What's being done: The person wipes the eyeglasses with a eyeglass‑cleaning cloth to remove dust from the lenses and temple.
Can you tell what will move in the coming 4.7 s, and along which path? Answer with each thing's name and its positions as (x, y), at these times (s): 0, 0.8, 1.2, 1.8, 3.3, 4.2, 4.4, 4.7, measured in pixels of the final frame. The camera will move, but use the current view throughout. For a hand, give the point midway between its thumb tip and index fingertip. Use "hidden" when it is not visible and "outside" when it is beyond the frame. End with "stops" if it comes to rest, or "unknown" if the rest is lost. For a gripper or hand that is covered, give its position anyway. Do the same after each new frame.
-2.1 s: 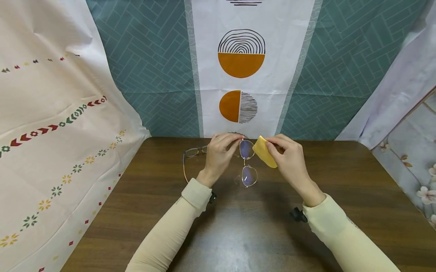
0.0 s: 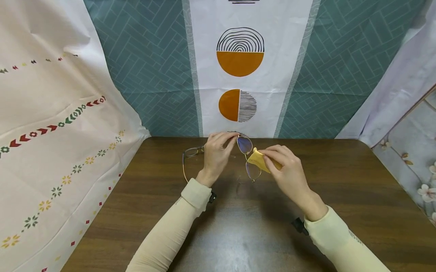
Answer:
gold wire-rimmed eyeglasses: (247, 157) (242, 155) (239, 153) (244, 155) (237, 155) stops
yellow cleaning cloth: (260, 159) (248, 162) (248, 167) (262, 159) (259, 172) (248, 161) (249, 164) (253, 171)
right hand: (259, 156) (246, 172) (245, 179) (262, 157) (259, 165) (248, 169) (249, 172) (251, 179)

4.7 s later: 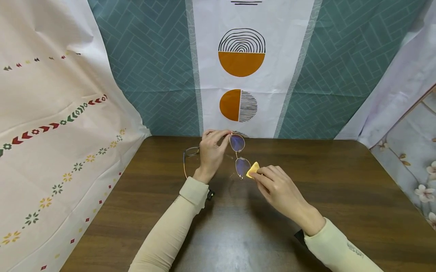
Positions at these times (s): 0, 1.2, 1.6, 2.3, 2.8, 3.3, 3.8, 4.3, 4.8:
gold wire-rimmed eyeglasses: (237, 155) (240, 155) (238, 152) (243, 145) (245, 143) (245, 141) (245, 142) (248, 144) (247, 147)
yellow cleaning cloth: (253, 170) (253, 170) (253, 170) (263, 173) (263, 166) (261, 165) (259, 162) (260, 161) (268, 152)
left hand: (229, 132) (231, 132) (229, 131) (223, 132) (224, 134) (221, 134) (222, 135) (225, 137) (228, 153)
right hand: (252, 179) (253, 169) (254, 174) (262, 162) (266, 160) (266, 161) (262, 159) (262, 157) (265, 146)

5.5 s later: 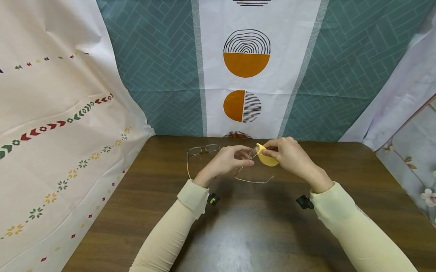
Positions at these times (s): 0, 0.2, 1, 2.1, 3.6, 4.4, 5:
gold wire-rimmed eyeglasses: (251, 157) (248, 158) (247, 160) (245, 159) (240, 156) (239, 155) (246, 160)
yellow cleaning cloth: (266, 156) (265, 155) (261, 148) (258, 147) (278, 140) (284, 146) (260, 145)
left hand: (251, 157) (250, 160) (249, 161) (247, 158) (241, 154) (240, 154) (248, 160)
right hand: (260, 153) (260, 152) (258, 150) (256, 145) (280, 139) (284, 141) (259, 142)

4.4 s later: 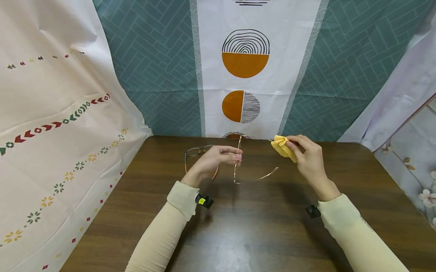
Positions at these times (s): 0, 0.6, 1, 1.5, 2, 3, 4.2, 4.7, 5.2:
gold wire-rimmed eyeglasses: (238, 156) (245, 162) (244, 163) (244, 161) (240, 159) (240, 160) (237, 156) (241, 160) (241, 158)
yellow cleaning cloth: (283, 147) (259, 147) (255, 149) (263, 143) (269, 145) (276, 148) (281, 158) (260, 160) (246, 180)
left hand: (239, 156) (247, 162) (246, 162) (245, 159) (241, 159) (241, 159) (236, 153) (242, 158) (241, 155)
right hand: (283, 143) (258, 144) (254, 147) (263, 142) (270, 143) (279, 147) (281, 151) (260, 159) (249, 181)

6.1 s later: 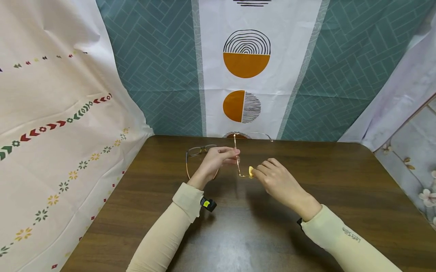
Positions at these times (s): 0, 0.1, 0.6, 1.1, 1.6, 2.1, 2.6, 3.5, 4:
gold wire-rimmed eyeglasses: (237, 154) (235, 153) (234, 153) (233, 154) (233, 154) (239, 156) (246, 159) (243, 154) (239, 154)
yellow cleaning cloth: (251, 172) (254, 172) (261, 173) (268, 172) (276, 171) (277, 162) (258, 179) (248, 176) (254, 174)
left hand: (236, 151) (235, 151) (234, 151) (234, 151) (234, 153) (239, 155) (246, 157) (242, 151) (239, 151)
right hand: (253, 175) (255, 175) (262, 173) (271, 173) (277, 169) (277, 159) (258, 178) (248, 179) (256, 177)

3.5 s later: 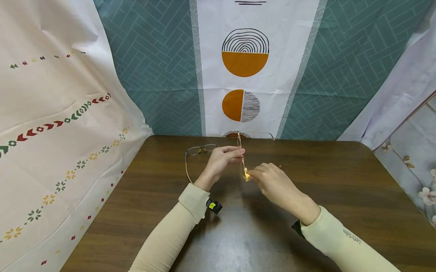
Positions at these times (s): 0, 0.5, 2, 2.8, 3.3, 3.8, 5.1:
gold wire-rimmed eyeglasses: (242, 153) (238, 153) (231, 151) (234, 152) (237, 152) stops
yellow cleaning cloth: (247, 175) (253, 173) (269, 169) (276, 168) (275, 171) (266, 177) (269, 162)
left hand: (241, 150) (238, 150) (233, 149) (233, 150) stops
right hand: (247, 178) (255, 176) (271, 169) (276, 168) (272, 171) (263, 177) (267, 160)

